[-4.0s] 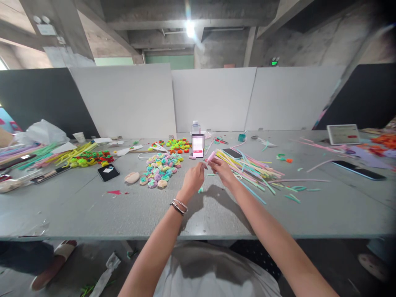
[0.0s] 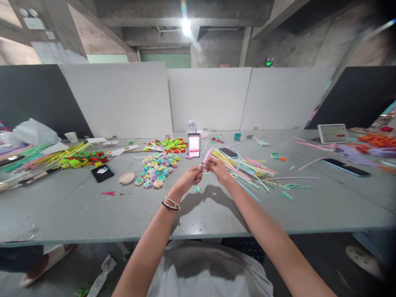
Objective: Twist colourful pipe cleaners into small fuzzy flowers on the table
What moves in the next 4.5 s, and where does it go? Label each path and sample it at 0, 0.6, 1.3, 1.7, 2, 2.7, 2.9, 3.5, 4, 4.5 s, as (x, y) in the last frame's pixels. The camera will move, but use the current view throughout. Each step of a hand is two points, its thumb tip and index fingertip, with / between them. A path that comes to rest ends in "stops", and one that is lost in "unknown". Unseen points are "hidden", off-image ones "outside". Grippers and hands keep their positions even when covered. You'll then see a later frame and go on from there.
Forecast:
left hand: (205, 167)/(203, 173) (202, 162)/(204, 167) (200, 167)/(202, 168) (200, 167)/(201, 168) (198, 166)/(200, 165) (199, 168)/(201, 166) (198, 169)/(201, 166) (198, 168)/(202, 166) (193, 166)/(198, 164) (189, 164)/(194, 162)
right hand: (204, 163)/(205, 166) (204, 161)/(202, 162) (211, 154)/(205, 160) (214, 153)/(208, 156) (212, 154)/(208, 156) (211, 155)/(209, 158) (210, 155)/(209, 158) (201, 164)/(201, 166) stops

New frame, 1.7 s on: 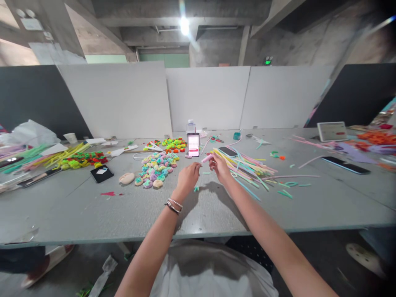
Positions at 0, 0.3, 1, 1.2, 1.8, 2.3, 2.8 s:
left hand: (199, 166)/(201, 167) (197, 165)/(199, 164) (199, 168)/(201, 165) (198, 168)/(200, 165) (197, 167)/(201, 165) (193, 166)/(198, 164) (189, 163)/(193, 161)
right hand: (213, 152)/(207, 155) (211, 153)/(207, 155) (210, 154)/(208, 157) (209, 155)/(208, 157) (200, 164)/(201, 165) stops

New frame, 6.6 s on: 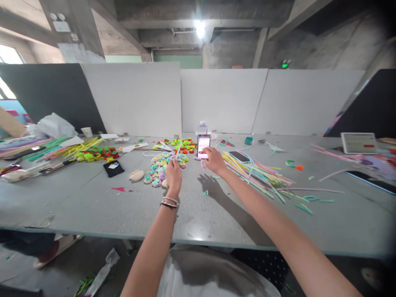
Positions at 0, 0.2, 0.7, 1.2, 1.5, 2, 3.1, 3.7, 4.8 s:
coiled pink pipe cleaner: (203, 165) (186, 174) (186, 174) (186, 174) (186, 174) (186, 174) (186, 174) (205, 184) (209, 179)
thin white stick: (177, 154) (190, 155) (178, 151) (173, 152) (174, 152) (182, 157) (192, 187) hidden hidden
coiled pink pipe cleaner: (197, 159) (197, 159) (196, 164) (194, 169) (193, 172) (207, 168) (206, 171) stops
left hand: (176, 161)/(180, 165) (185, 161)/(188, 165) (174, 159)/(178, 161) (170, 160)/(175, 163) (172, 159)/(176, 161) (185, 160)/(185, 167) (206, 182)/(202, 183) (206, 185)/(205, 181) (209, 185)/(207, 181)
right hand: (208, 160)/(200, 156) (198, 162)/(196, 158) (193, 165)/(191, 160) (191, 170)/(192, 170) (194, 178)/(189, 176) (213, 150)/(210, 141) unknown

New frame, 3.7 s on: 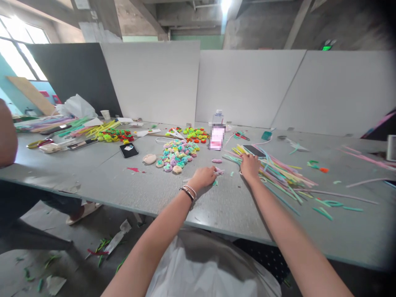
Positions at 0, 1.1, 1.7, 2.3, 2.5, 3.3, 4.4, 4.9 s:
coiled pink pipe cleaner: (219, 172) (221, 169) (221, 162) (221, 162) (221, 162) (221, 162) (221, 162) (218, 160)
thin white stick: hidden hidden (209, 177) (208, 176) (208, 177) (196, 176) (191, 175) (190, 175)
long pink pipe cleaners: hidden (227, 158) (229, 160) (267, 135) (277, 121) (262, 144) (232, 162) (230, 169)
left hand: (216, 174)/(215, 171) (220, 175)/(217, 170) (221, 176)/(220, 171) (219, 175)/(220, 172) (221, 176)/(220, 172) (220, 165)/(218, 162) (211, 154)/(209, 150) (212, 156)/(207, 149)
right hand: (244, 159)/(241, 157) (230, 160)/(225, 156) (234, 161)/(231, 158) (260, 134)/(259, 130) (276, 124)/(272, 117) (261, 147)/(254, 148) (227, 162)/(221, 150) (220, 160)/(217, 159)

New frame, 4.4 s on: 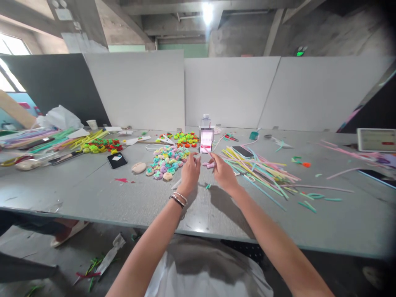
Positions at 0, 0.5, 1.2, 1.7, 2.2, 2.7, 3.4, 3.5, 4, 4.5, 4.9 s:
long pink pipe cleaners: (220, 165) (218, 171) (224, 181) (224, 183) (223, 186) hidden hidden hidden hidden (223, 191) (223, 192)
left hand: (199, 158)/(197, 154) (199, 160)/(195, 154) (202, 165)/(201, 155) (203, 166)/(205, 157) (205, 169)/(209, 158) (209, 165)/(213, 162) (204, 170)/(210, 164) stops
right hand: (215, 165)/(208, 154) (208, 164)/(206, 163) (209, 165)/(205, 166) (214, 165)/(209, 162) (211, 162)/(209, 158) (209, 162)/(208, 163) unknown

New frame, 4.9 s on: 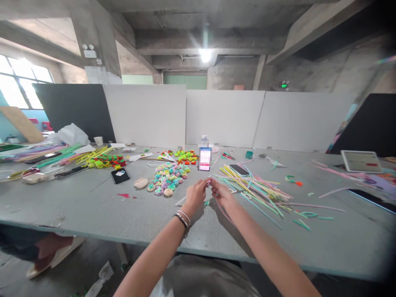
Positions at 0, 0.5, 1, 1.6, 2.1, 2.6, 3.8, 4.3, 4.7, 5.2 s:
long pink pipe cleaners: (222, 209) (221, 202) (223, 208) (193, 208) (223, 210) (223, 210) (214, 183) (197, 212) (207, 185) (223, 203)
left hand: (204, 188)/(210, 180) (208, 186)/(210, 179) (207, 175)/(208, 175) (208, 177)/(209, 181) (209, 182)/(207, 175) (209, 185)/(211, 176) (206, 179)/(209, 174) (209, 177)/(210, 181) (208, 180)/(209, 182) (209, 182)/(208, 174)

